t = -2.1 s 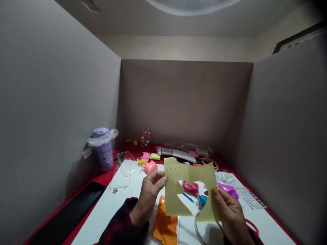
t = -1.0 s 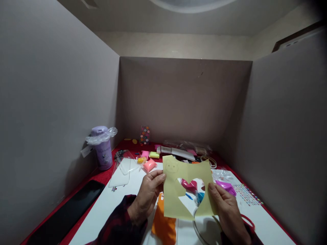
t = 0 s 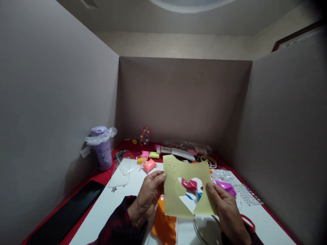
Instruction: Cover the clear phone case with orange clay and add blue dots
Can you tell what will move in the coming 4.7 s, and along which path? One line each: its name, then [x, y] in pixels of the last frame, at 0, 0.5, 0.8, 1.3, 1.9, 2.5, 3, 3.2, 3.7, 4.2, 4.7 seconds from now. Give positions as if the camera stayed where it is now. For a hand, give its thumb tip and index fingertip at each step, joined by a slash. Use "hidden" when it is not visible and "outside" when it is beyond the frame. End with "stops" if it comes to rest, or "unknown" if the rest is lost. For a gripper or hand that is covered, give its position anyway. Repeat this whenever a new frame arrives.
yellow paper with heart cutout: [188, 187] [189, 185] [189, 185] [190, 184] [192, 181] [192, 181] [193, 181] [193, 182] [194, 180] [192, 179] [190, 181]
left hand: [166, 174]/[168, 177] [168, 177]/[171, 175] [168, 176]/[172, 175] [167, 176]/[172, 173] [167, 175]/[168, 170] [167, 174]/[169, 178] [170, 179]/[171, 181] [171, 180]/[172, 183] [171, 179]/[173, 178] [177, 190]/[176, 176] [178, 188]/[176, 177]
right hand: [206, 186]/[201, 183] [207, 185]/[203, 182] [207, 185]/[203, 182] [208, 185]/[204, 181] [210, 183]/[205, 179] [210, 184]/[205, 179] [211, 183]/[206, 179] [211, 183]/[206, 179] [211, 181]/[206, 177] [206, 181]/[204, 176] [205, 183]/[209, 174]

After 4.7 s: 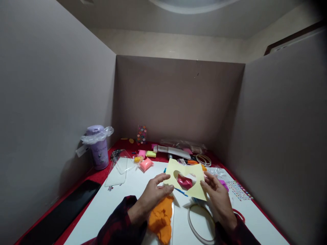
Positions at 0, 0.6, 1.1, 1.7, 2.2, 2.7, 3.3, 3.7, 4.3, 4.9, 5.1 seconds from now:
yellow paper with heart cutout: [186, 178] [184, 179] [184, 179] [184, 179] [184, 178] [184, 179] [181, 178] [183, 184] [186, 177] [186, 178] [182, 180]
left hand: [174, 185]/[172, 175] [173, 195]/[174, 182] [158, 185]/[162, 182] [159, 187]/[161, 185] [158, 187]/[160, 184] [159, 180]/[158, 177] [168, 170]/[168, 175] [167, 171]/[169, 175] [169, 168]/[176, 173] [169, 169]/[168, 176] [167, 169]/[166, 172]
right hand: [200, 180]/[204, 171] [204, 178]/[204, 171] [186, 210]/[182, 211] [195, 190]/[196, 194] [197, 180]/[199, 175] [198, 181]/[198, 180] [199, 184]/[197, 182] [202, 186]/[200, 181] [202, 183]/[200, 179] [202, 179]/[199, 174] [204, 175]/[204, 168]

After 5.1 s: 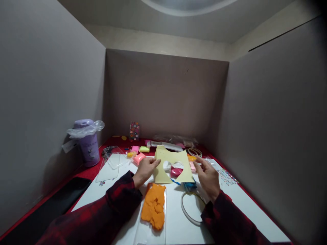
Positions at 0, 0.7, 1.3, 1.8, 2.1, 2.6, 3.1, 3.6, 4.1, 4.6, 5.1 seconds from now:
yellow paper with heart cutout: [174, 166] [168, 170] [168, 170] [168, 170] [168, 170] [168, 170] [172, 175] [178, 174] [198, 177] [180, 177] [177, 188]
clear phone case with orange clay: [153, 212] [153, 212] [157, 216] [156, 220] [156, 214] [152, 209] [151, 212] [152, 219] stops
red-handled scissors: [223, 198] [223, 198] [223, 198] [223, 198] [223, 198] [223, 198] [223, 198] [221, 197] [219, 195] [217, 194] [225, 188]
left hand: [160, 159]/[159, 163] [147, 182]/[153, 180] [145, 183]/[151, 185] [152, 187]/[152, 183] [152, 183]/[153, 179] [155, 182]/[160, 186] [157, 184]/[157, 181] [151, 159]/[153, 154] [168, 163]/[167, 161] [166, 162]/[166, 173] [165, 160]/[165, 171]
right hand: [195, 162]/[195, 157] [172, 192]/[168, 194] [168, 199]/[169, 207] [172, 191]/[167, 193] [171, 185]/[167, 184] [185, 172]/[182, 170] [183, 167]/[185, 162] [192, 161]/[190, 160] [219, 157]/[217, 156] [227, 197]/[224, 197] [230, 197]/[224, 191]

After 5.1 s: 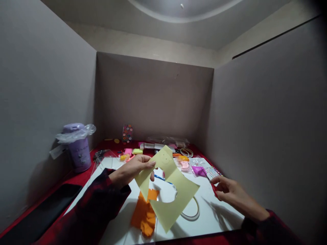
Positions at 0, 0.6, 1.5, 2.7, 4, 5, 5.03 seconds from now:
yellow paper with heart cutout: [166, 186] [165, 208] [157, 208] [159, 210] [162, 196] stops
red-handled scissors: [212, 184] [205, 211] [193, 208] [191, 204] [185, 193] [187, 194] [188, 195]
left hand: [156, 161]/[156, 172] [164, 175]/[162, 182] [162, 178]/[160, 184] [165, 179]/[160, 184] [165, 174]/[161, 181] [163, 168]/[160, 177] [163, 168]/[159, 177]
right hand: [215, 192]/[210, 187] [207, 217]/[199, 206] [193, 215]/[188, 208] [190, 214]/[185, 205] [181, 200]/[177, 197] [181, 199]/[180, 202] [181, 199]/[180, 203]

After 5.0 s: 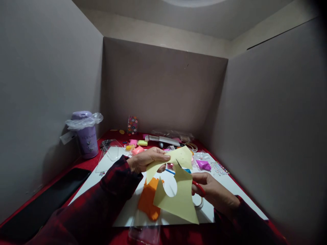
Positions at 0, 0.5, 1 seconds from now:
yellow paper with heart cutout: [173, 184] [181, 186] [179, 186]
red-handled scissors: [195, 184] [177, 161] hidden
right hand: [190, 187]/[187, 191] [185, 187]/[180, 186] [181, 187]/[179, 186]

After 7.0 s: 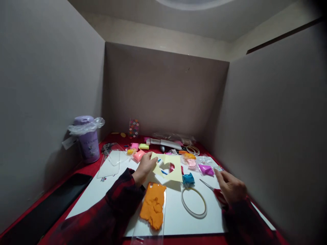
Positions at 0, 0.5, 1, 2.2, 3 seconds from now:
yellow paper with heart cutout: [167, 169] [164, 170] [160, 165] stops
clear phone case with orange clay: [152, 211] [152, 211] [152, 211] [162, 209] [164, 214]
left hand: [160, 155]/[159, 158] [146, 166]/[148, 168] [146, 174]/[152, 172] [162, 179]/[165, 181] [165, 185]/[169, 186]
right hand: [216, 168]/[218, 176] [186, 187]/[187, 191] [172, 182]/[171, 182] [174, 182]/[172, 188] [173, 185]/[175, 195]

